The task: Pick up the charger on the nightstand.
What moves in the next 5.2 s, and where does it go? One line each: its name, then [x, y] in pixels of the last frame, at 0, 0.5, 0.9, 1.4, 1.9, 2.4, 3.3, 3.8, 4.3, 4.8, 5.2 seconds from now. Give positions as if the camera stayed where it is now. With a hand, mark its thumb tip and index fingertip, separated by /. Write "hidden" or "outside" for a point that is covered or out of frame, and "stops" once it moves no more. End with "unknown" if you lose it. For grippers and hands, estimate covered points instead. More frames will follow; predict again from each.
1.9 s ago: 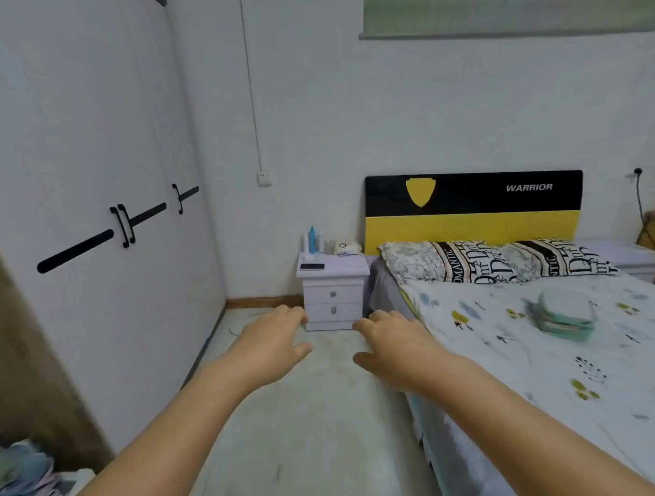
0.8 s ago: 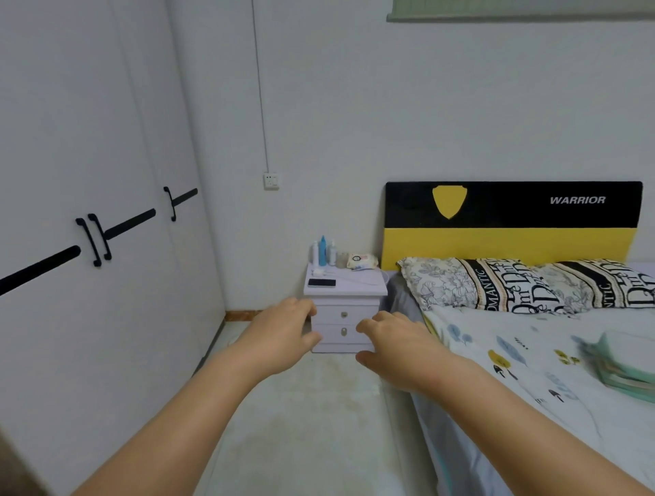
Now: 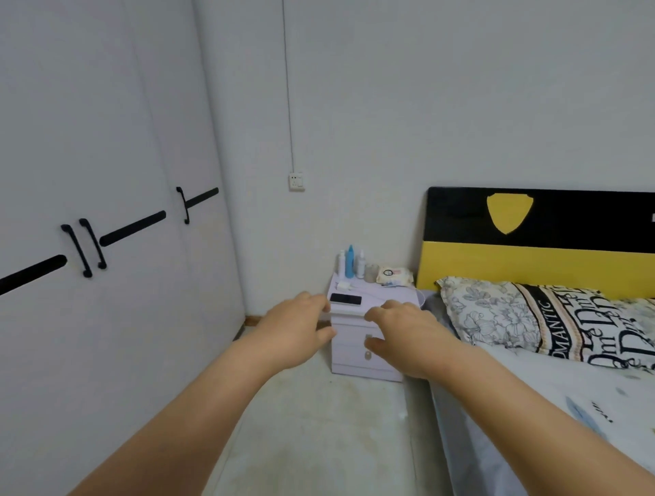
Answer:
left hand: [336, 324]/[329, 305] [312, 278]/[309, 266] [303, 255]/[301, 246] [313, 243]/[311, 236] [308, 232]/[309, 226] [298, 219]/[299, 216] [315, 222]/[315, 222] [323, 238]/[323, 240] [331, 268]/[332, 269] [334, 282]/[337, 282] [333, 279]/[335, 280]
right hand: [363, 334]/[364, 314] [337, 285]/[341, 274] [317, 261]/[323, 255] [330, 235]/[331, 229] [322, 230]/[322, 225] [309, 223]/[311, 221] [327, 221]/[328, 222] [332, 239]/[336, 240] [342, 269]/[344, 271] [342, 287]/[345, 280] [343, 285]/[344, 280]

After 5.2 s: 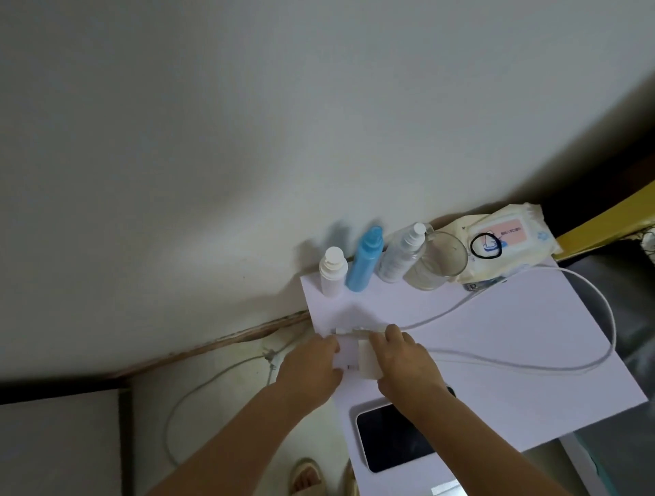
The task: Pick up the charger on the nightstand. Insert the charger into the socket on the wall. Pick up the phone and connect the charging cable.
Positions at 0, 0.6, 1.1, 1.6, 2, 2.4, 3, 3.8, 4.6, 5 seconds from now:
white charger plug: [370, 359] [359, 297] hidden hidden hidden hidden hidden hidden hidden hidden
white charging cable: [611, 348] [633, 388] [503, 465] hidden hidden hidden hidden hidden outside outside
left hand: [342, 360]/[338, 340] [323, 343]/[317, 327] unknown
right hand: [384, 369]/[369, 328] [350, 333]/[360, 245] unknown

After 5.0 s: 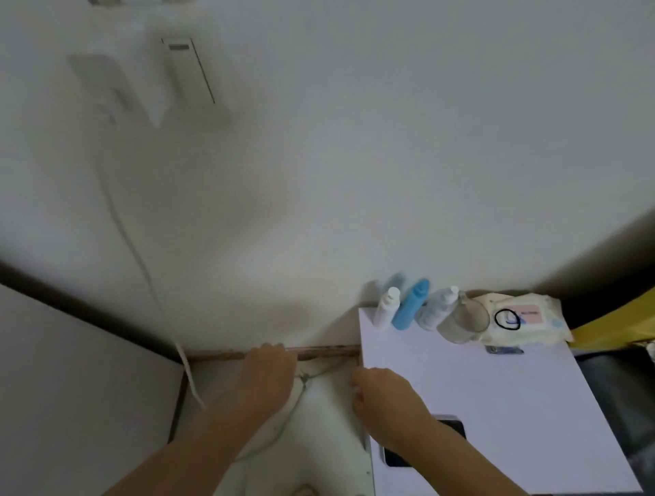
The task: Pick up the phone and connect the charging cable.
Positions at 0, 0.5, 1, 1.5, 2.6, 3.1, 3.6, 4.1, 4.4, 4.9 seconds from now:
white charging cable: [174, 337] [166, 376] [157, 420] [300, 406] [327, 362] [340, 344] [349, 352] [361, 336] [369, 351] [377, 364]
black smartphone: [423, 443] [423, 443] [423, 443] [423, 443] [423, 443] [424, 442] [419, 422] [448, 343] [461, 321] [465, 316]
right hand: [355, 384]/[353, 401] [346, 393]/[346, 405] [315, 355]/[318, 327] [314, 383]/[295, 382] [351, 427]/[336, 429] [416, 462]/[411, 410] [421, 425]/[426, 418] [451, 326]/[448, 315] [470, 303]/[460, 294] [473, 297]/[467, 286]

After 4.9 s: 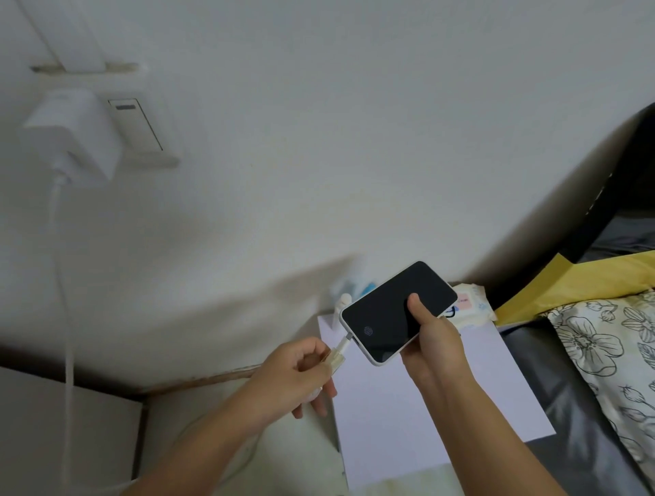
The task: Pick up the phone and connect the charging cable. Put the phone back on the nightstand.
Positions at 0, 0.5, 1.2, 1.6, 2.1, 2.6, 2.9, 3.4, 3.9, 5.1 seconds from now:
white charging cable: [330, 363] [337, 362] [144, 474] outside [114, 480] [315, 393] [317, 397] [317, 399] [321, 405] [228, 401]
black smartphone: [398, 312] [390, 322] [394, 318] [392, 315] [388, 310] [389, 324] [385, 327] [382, 324] [389, 336] [377, 404]
left hand: [336, 364]/[339, 372] [335, 354]/[347, 377] [344, 355]/[344, 374] [340, 351]/[335, 370] [341, 352]/[339, 366] [334, 333]/[346, 349] [336, 327]/[356, 333] [331, 330]/[352, 333] [340, 337]/[364, 332] [340, 395]/[358, 399]
right hand: [404, 295]/[401, 286] [396, 304]/[394, 294] [401, 299]/[400, 288] [399, 299]/[399, 289] [391, 295]/[394, 281] [393, 308]/[389, 298] [391, 312]/[383, 302] [403, 325]/[390, 312] [413, 343]/[395, 322] [406, 427]/[396, 419]

